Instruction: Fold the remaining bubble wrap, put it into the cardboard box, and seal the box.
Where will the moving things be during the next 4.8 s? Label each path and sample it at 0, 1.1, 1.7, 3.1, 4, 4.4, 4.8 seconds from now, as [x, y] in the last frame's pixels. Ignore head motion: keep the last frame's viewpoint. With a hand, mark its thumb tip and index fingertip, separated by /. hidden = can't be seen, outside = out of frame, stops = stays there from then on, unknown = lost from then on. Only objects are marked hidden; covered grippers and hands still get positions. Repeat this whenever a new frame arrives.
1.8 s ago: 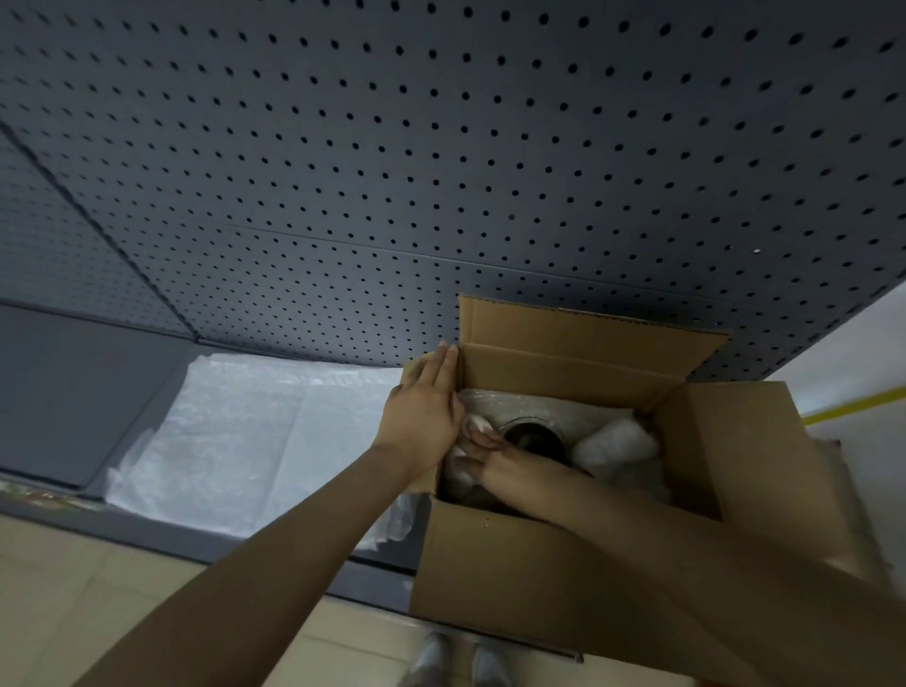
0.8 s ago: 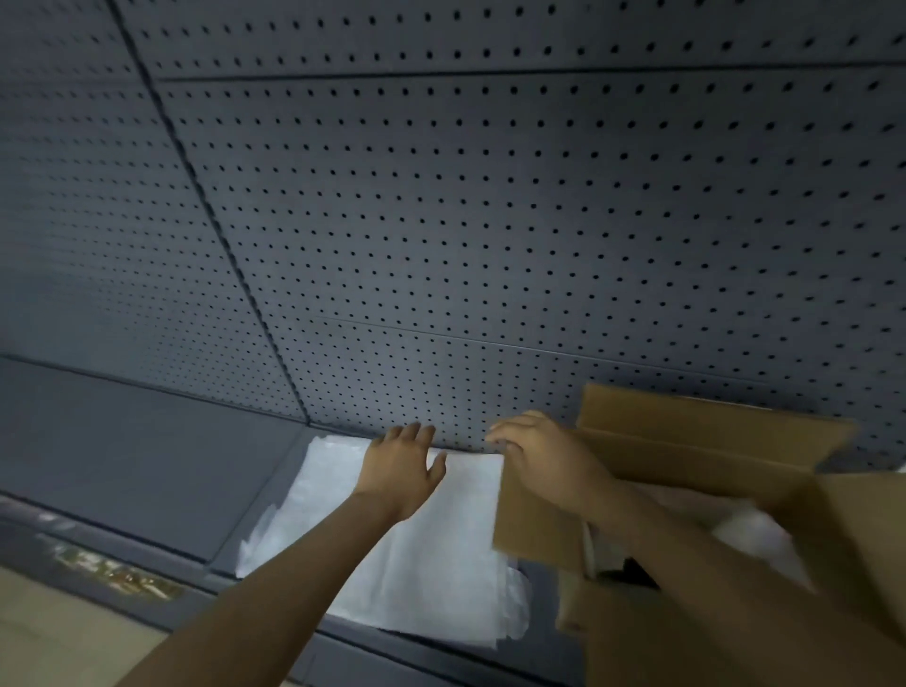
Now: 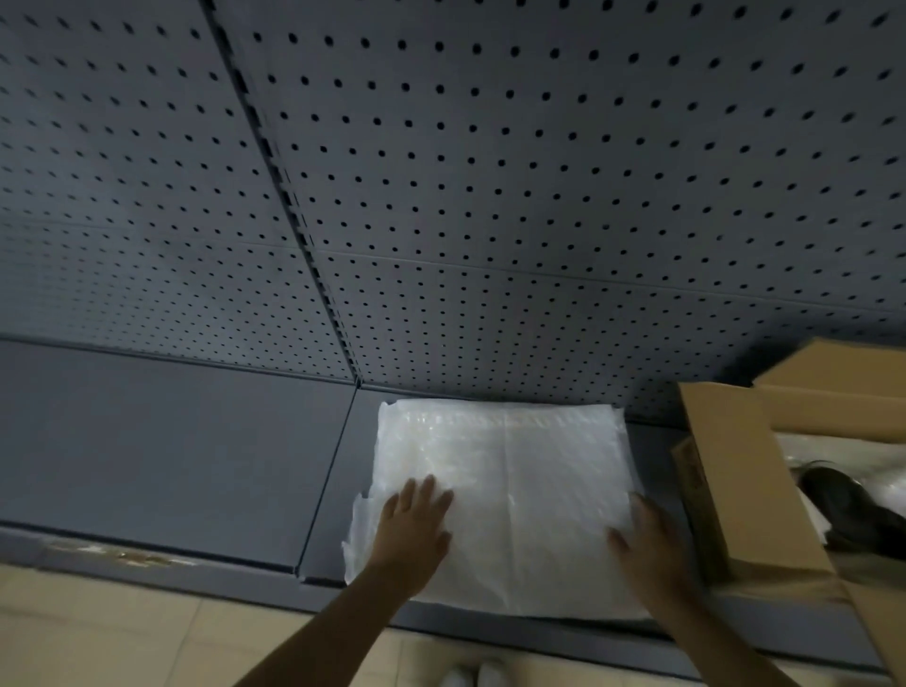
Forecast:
flat white bubble wrap sheet: [503, 507] [434, 487] [455, 507] [472, 507] outside outside outside
left hand: [449, 525]/[450, 482] [385, 491]/[372, 477] [485, 578]/[490, 573] [382, 501]/[373, 490] [827, 479]/[763, 445] outside [870, 489]/[887, 430]
right hand: [608, 536]/[633, 501] [434, 576]/[430, 498] [505, 508]/[493, 467] [584, 518]/[569, 496] outside outside unknown

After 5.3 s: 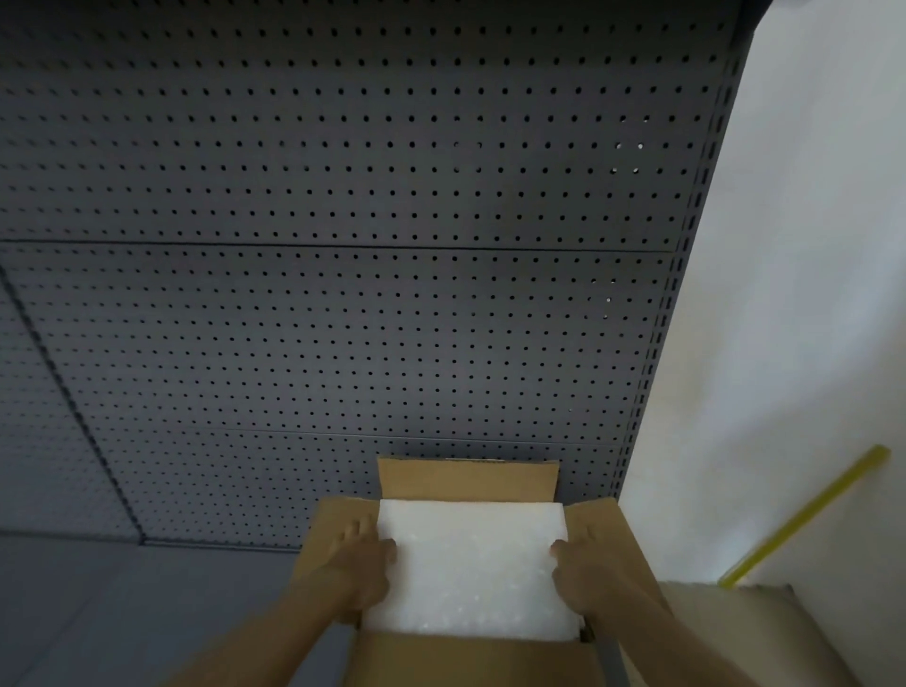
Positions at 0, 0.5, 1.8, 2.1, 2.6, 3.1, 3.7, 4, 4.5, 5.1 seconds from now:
brown cardboard box: [471, 595] [471, 595] [467, 574] [470, 579] [470, 595] [469, 599] [473, 605] [469, 616] [470, 600] [472, 592]
left hand: [378, 571]/[395, 540] [455, 568]/[444, 525] [375, 548]/[367, 515] [364, 553]/[346, 526] [340, 536]/[315, 536] [471, 673]/[434, 589] outside/[450, 627] [441, 686]/[441, 651] [447, 559]/[415, 540] [448, 574]/[451, 454]
right hand: [558, 557]/[555, 543] [490, 569]/[500, 520] [585, 558]/[606, 523] [591, 572]/[608, 530] [581, 582]/[590, 516] [493, 644]/[532, 585] [505, 651]/[529, 602] [521, 588]/[538, 583] [524, 545]/[539, 563] [507, 539]/[507, 490]

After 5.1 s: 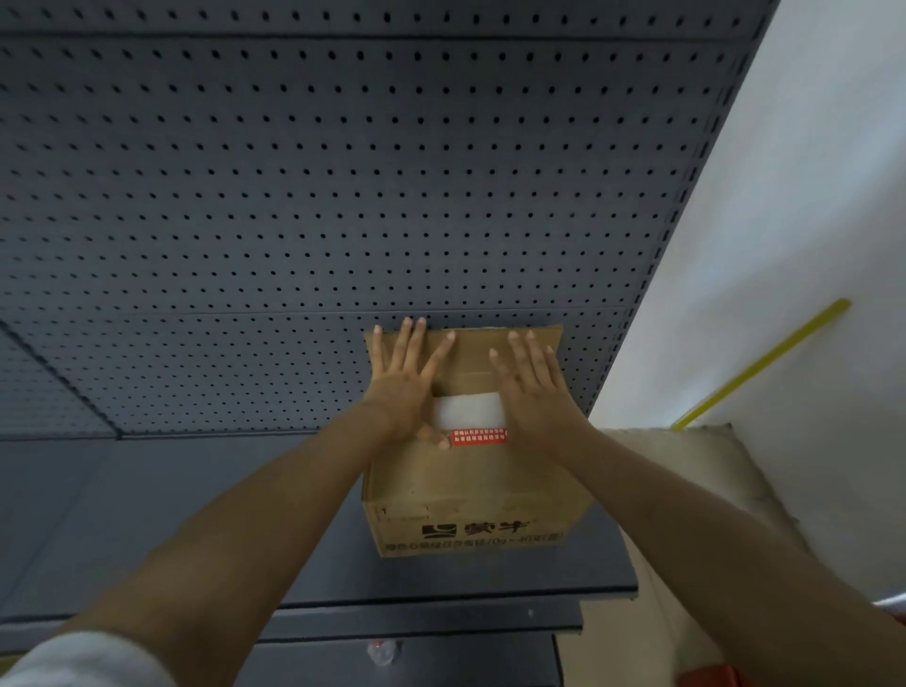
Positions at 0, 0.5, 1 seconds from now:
left hand: [452, 444]/[448, 327] [455, 440]/[451, 400] [451, 425]/[451, 395]
right hand: [511, 407]/[508, 360] [499, 423]/[500, 397] [499, 436]/[500, 397]

